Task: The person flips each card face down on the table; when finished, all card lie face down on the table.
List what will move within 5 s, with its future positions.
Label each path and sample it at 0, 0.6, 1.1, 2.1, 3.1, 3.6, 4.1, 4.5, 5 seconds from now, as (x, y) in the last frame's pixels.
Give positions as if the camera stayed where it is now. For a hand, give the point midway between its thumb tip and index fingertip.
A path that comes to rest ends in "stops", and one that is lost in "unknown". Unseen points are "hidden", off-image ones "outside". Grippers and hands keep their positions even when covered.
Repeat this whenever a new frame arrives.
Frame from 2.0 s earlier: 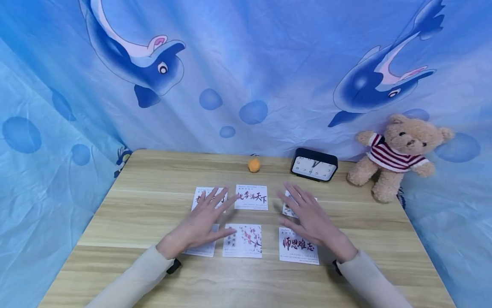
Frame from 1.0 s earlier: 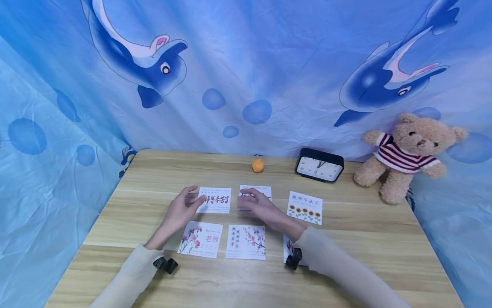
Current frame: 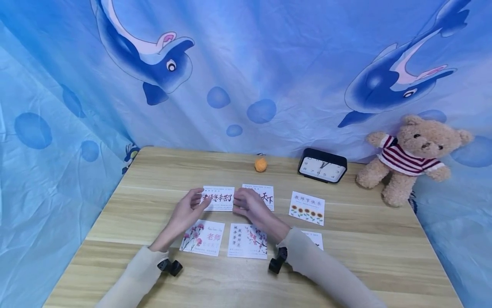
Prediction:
white card with red calligraphy (老师您辛苦了): (218, 198) (216, 194) (218, 187) (215, 187) (215, 191) stops
left hand: (201, 195) (210, 196) (213, 192) (196, 189) (193, 196) (194, 199) (195, 199) (195, 199) (204, 191)
right hand: (233, 193) (225, 185) (215, 190) (219, 188) (225, 190) (225, 191) (225, 193) (226, 191) (247, 181)

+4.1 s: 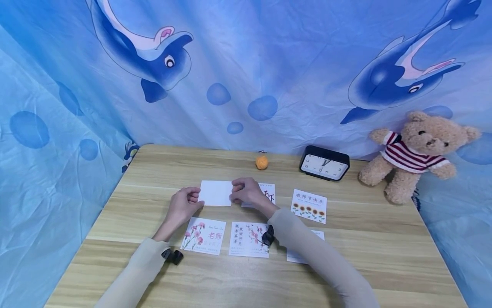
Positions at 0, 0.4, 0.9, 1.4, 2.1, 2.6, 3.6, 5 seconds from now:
left hand: (195, 198) (195, 198) (204, 189) (232, 190) (243, 193) (245, 194) (250, 200) (247, 189)
right hand: (226, 191) (227, 190) (248, 179) (269, 182) (277, 192) (276, 194) (274, 192) (252, 191)

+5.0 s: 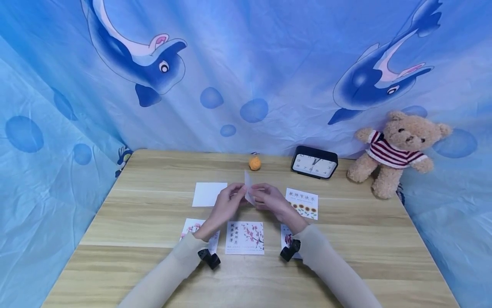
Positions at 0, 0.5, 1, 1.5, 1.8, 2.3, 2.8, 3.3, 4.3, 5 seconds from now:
left hand: (241, 188) (234, 184) (232, 187) (232, 192) (232, 194) (233, 195) (237, 193) (264, 196) (287, 201) (290, 201)
right hand: (246, 190) (254, 188) (262, 189) (263, 191) (262, 192) (262, 190) (268, 189) (289, 190) (319, 198) (319, 199)

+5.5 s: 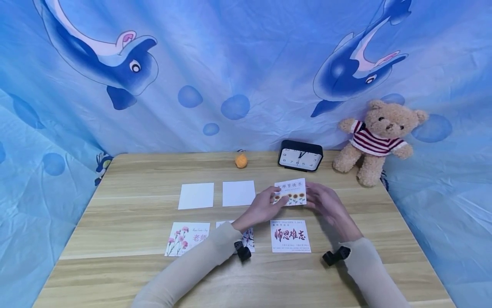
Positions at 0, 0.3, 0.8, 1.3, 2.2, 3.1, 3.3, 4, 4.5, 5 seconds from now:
white card with sunflowers: (290, 192) (290, 188) (286, 186) (286, 187) (280, 190) stops
left hand: (281, 194) (283, 189) (283, 186) (273, 183) (263, 191) (262, 194) (262, 194) (248, 198) (212, 210) (184, 223)
right hand: (305, 185) (299, 185) (285, 188) (292, 186) (290, 188) (288, 189) (289, 188) (272, 193) (233, 220) (208, 236)

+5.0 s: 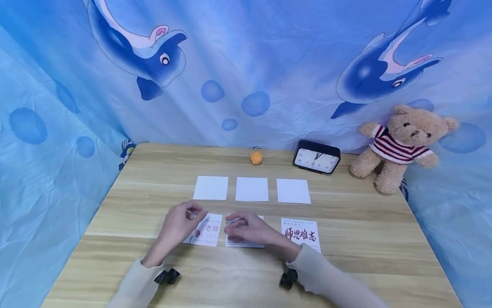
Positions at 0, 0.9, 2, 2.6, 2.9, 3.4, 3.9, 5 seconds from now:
white card with pink carnations: (201, 229) (199, 228) (199, 224) (208, 219) (206, 219) (205, 217) (204, 218) (205, 222)
left hand: (199, 213) (182, 215) (198, 222) (206, 222) (201, 219) (188, 215) (179, 221) (183, 225)
right hand: (221, 228) (215, 228) (211, 217) (204, 221) (203, 221) (211, 215) (217, 214) (220, 216)

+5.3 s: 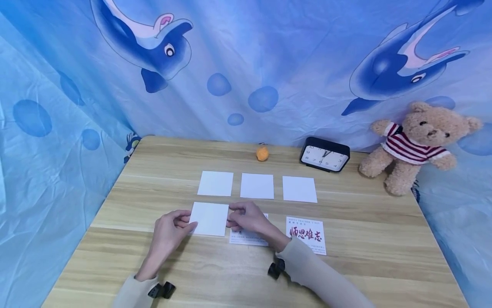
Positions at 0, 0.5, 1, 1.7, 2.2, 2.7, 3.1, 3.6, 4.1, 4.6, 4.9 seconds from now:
white card with plum blossom branch: (249, 229) (249, 229) (249, 229) (249, 229) (253, 228) (253, 228) (253, 227) (253, 226) (252, 225) (253, 221) (254, 220)
left hand: (186, 221) (187, 220) (204, 217) (231, 225) (234, 227) (234, 228) (234, 228) (236, 229) (246, 230) (252, 228) (245, 225)
right hand: (224, 214) (226, 212) (247, 207) (267, 216) (271, 218) (274, 219) (274, 219) (272, 217) (262, 218) (250, 223) (253, 220)

